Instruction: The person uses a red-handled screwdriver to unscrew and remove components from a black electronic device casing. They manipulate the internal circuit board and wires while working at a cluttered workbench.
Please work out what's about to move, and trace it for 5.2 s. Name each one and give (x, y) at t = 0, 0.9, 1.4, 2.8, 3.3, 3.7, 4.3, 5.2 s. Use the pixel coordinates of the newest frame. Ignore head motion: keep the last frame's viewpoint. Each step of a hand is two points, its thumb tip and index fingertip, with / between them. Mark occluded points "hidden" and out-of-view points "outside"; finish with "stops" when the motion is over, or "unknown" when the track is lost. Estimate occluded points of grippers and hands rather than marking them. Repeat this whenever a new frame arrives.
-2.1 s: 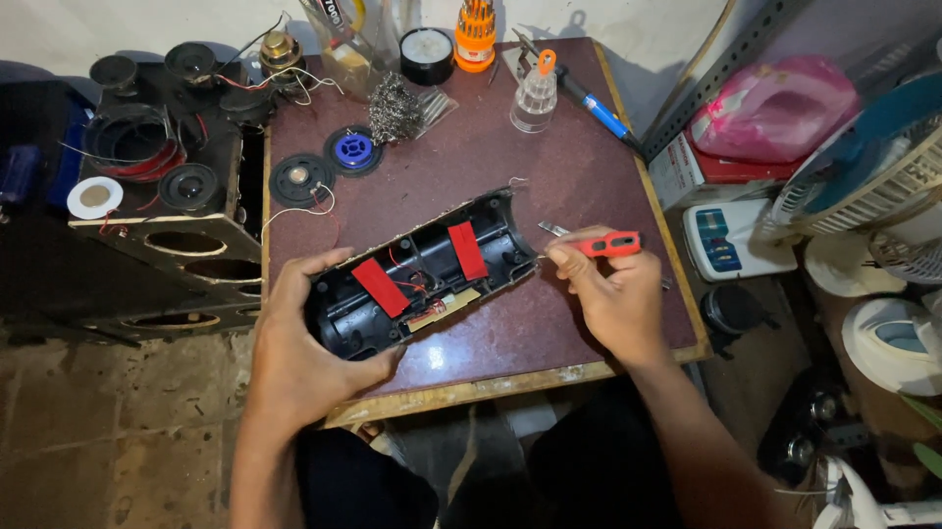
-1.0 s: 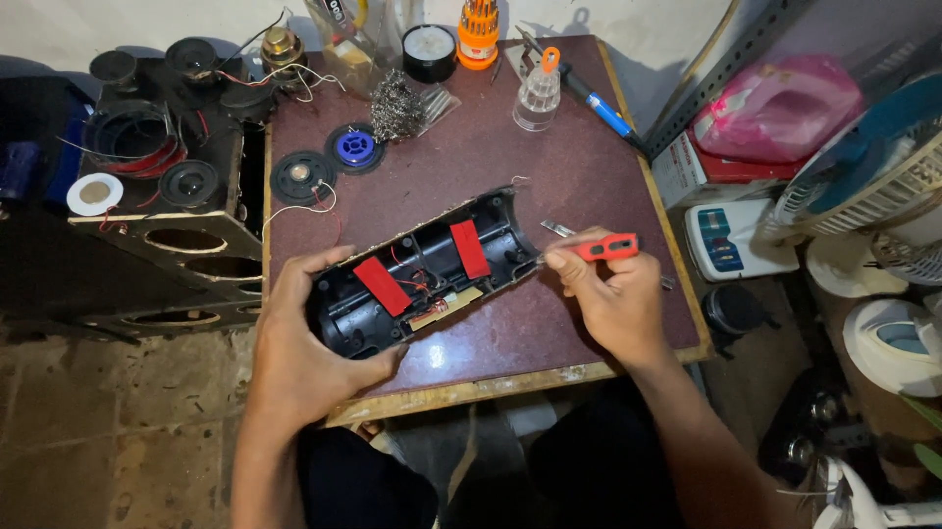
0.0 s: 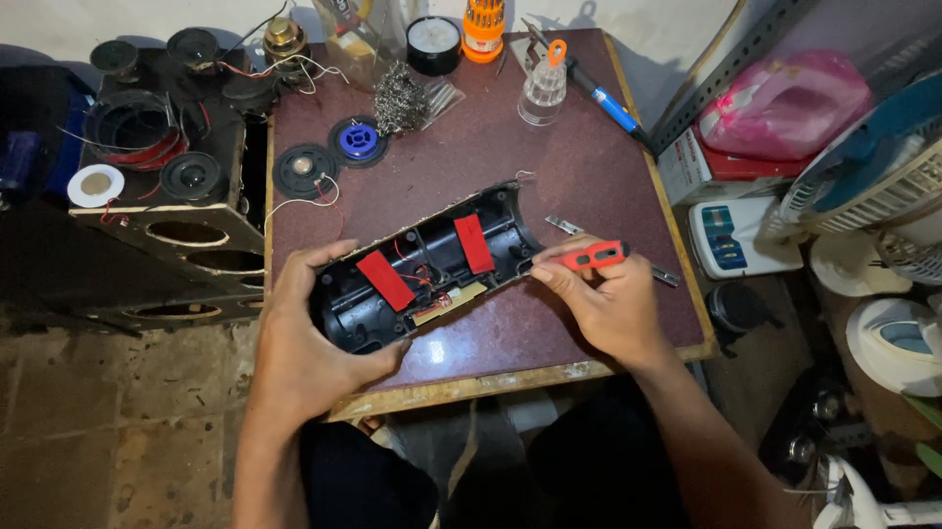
black speaker casing with circuit board: (427, 267) (428, 267) (428, 265) (430, 253) (455, 246) (401, 192) (347, 149) (362, 169)
red-handled screwdriver: (586, 257) (601, 244) (587, 255) (594, 270) (603, 292) (574, 269) (479, 318) (448, 363)
left hand: (401, 340)/(349, 246) (397, 345)/(353, 247) (398, 342)/(350, 245) (387, 300)/(310, 185) (398, 283)/(332, 167) (344, 216)/(338, 164) (264, 169)/(354, 126) (284, 194)/(335, 145)
right hand: (536, 272)/(538, 268) (560, 247)/(553, 255) (540, 264)/(537, 271) (549, 286)/(545, 287) (565, 295)/(554, 303) (537, 270)/(515, 276) (426, 329)/(414, 306) (417, 357)/(424, 321)

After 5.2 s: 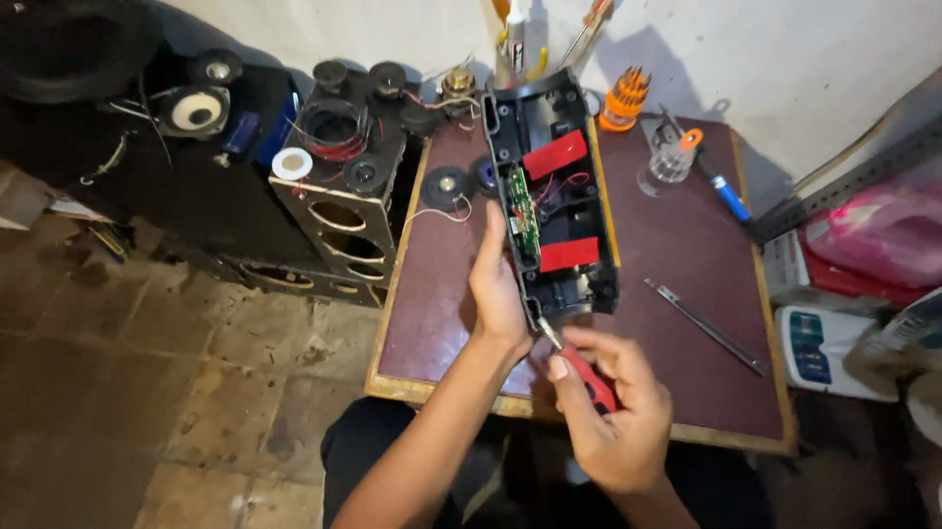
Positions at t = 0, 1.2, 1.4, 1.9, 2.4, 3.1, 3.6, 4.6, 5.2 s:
red-handled screwdriver: (583, 376) (579, 395) (576, 391) (578, 377) (576, 384) (579, 370) stops
left hand: (494, 208)/(531, 180) (497, 218)/(525, 185) (501, 217)/(537, 185) (507, 223)/(527, 196) (510, 222)/(539, 189) (512, 233)/(518, 211) stops
right hand: (558, 363)/(568, 336) (562, 378)/(556, 363) (556, 379)/(560, 365) (565, 364)/(549, 369) (560, 366)/(564, 363) (569, 355)/(556, 368) (563, 356)/(575, 368) (560, 351)/(577, 369) (562, 347)/(568, 363)

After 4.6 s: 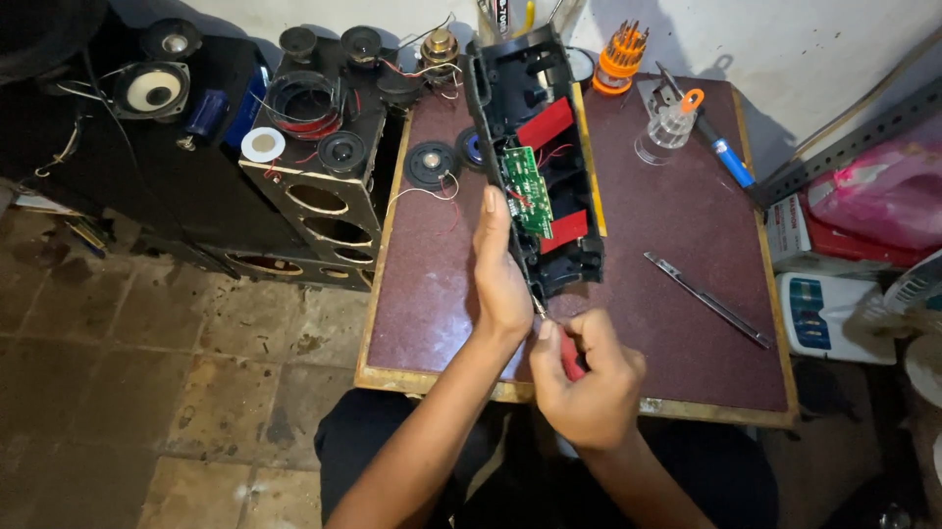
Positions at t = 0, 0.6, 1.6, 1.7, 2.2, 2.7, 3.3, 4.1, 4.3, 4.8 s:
black speaker casing with circuit board: (539, 169) (538, 169) (539, 170) (536, 169) (536, 171) (534, 168) (536, 168) (517, 167) stops
red-handled screwdriver: (567, 350) (571, 348) (567, 343) (567, 342) (568, 330) (571, 330) (592, 351) (563, 335) (572, 343) (615, 332)
left hand: (491, 206)/(493, 177) (493, 208)/(494, 183) (495, 199)/(505, 165) (491, 201)/(498, 167) (497, 202)/(497, 165) (493, 206)/(493, 172) (478, 190)/(524, 154) (474, 208)/(472, 171) (473, 203)/(487, 161) (467, 205)/(475, 174)
right hand: (547, 328)/(567, 346) (549, 324)/(557, 340) (549, 317)/(573, 345) (545, 315)/(574, 347) (555, 308)/(565, 347) (562, 300)/(548, 329) (564, 325)/(583, 360) (557, 314)/(554, 351) (563, 313)/(555, 348) (566, 331)/(581, 310)

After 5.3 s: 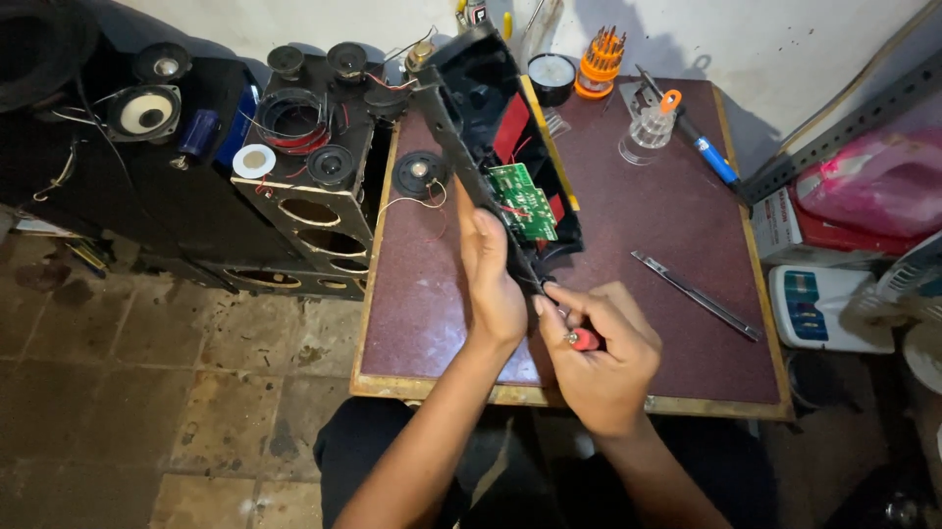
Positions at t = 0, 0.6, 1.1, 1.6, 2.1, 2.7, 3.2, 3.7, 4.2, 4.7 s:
black speaker casing with circuit board: (500, 165) (519, 163) (520, 161) (517, 165) (501, 144) (518, 147) (531, 129) (535, 128) (539, 128) (531, 127)
red-handled screwdriver: (583, 339) (588, 333) (580, 330) (613, 323) (569, 319) (577, 282) (574, 287) (574, 288) (573, 286) (576, 279)
left hand: (477, 214)/(464, 158) (525, 212)/(471, 152) (532, 210)/(472, 148) (509, 198)/(470, 150) (473, 190)/(454, 146) (460, 168)/(508, 129) (463, 168)/(502, 126) (494, 199)/(486, 167) (496, 197)/(495, 162) (493, 194)/(492, 151)
right hand: (542, 301)/(549, 286) (571, 295)/(567, 289) (572, 296)/(570, 291) (581, 288)/(578, 293) (548, 271)/(545, 277) (533, 264)/(527, 256) (529, 266)/(520, 253) (532, 268)/(521, 260) (541, 257)/(530, 265) (545, 253)/(539, 265)

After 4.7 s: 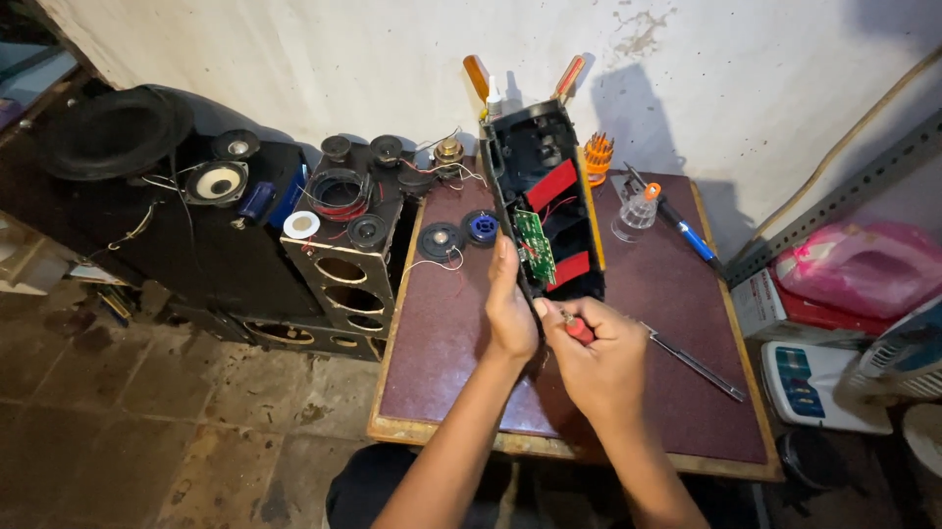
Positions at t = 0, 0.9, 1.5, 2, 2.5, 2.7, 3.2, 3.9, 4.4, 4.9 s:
black speaker casing with circuit board: (540, 206) (542, 209) (543, 207) (540, 208) (541, 208) (546, 209) (541, 217) (533, 213) (524, 211) (519, 207)
red-handled screwdriver: (578, 329) (576, 332) (578, 324) (574, 328) (573, 328) (571, 332) (605, 327) (583, 346) (567, 348) (554, 346)
left hand: (508, 257)/(508, 223) (516, 242)/(510, 196) (516, 246)/(508, 200) (513, 247)/(503, 203) (514, 245)/(503, 200) (520, 244)/(506, 199) (497, 230)/(520, 200) (482, 238)/(507, 206) (475, 240)/(503, 205) (470, 241)/(493, 206)
right hand: (552, 307)/(547, 316) (552, 315)/(542, 316) (556, 314)/(548, 317) (550, 318)/(545, 315) (552, 318)/(549, 321) (552, 321)/(548, 315) (565, 318)/(563, 310) (558, 332)/(555, 310) (546, 336)/(543, 318) (534, 331)/(538, 314)

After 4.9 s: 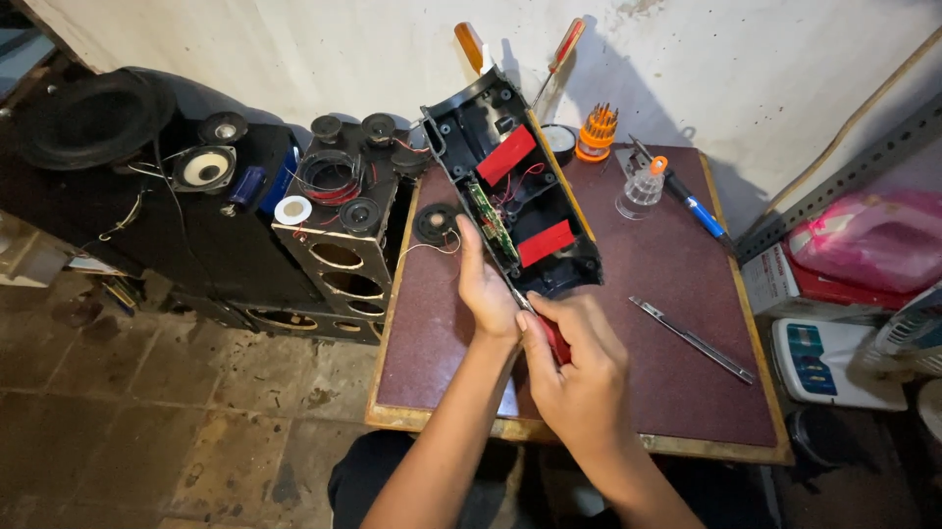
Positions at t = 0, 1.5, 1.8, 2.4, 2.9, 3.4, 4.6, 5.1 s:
left hand: (461, 224)/(486, 187) (485, 243)/(485, 211) (486, 238)/(491, 210) (485, 230)/(504, 195) (482, 224)/(512, 189) (464, 222)/(487, 189) (472, 222)/(500, 186) (477, 234)/(486, 206)

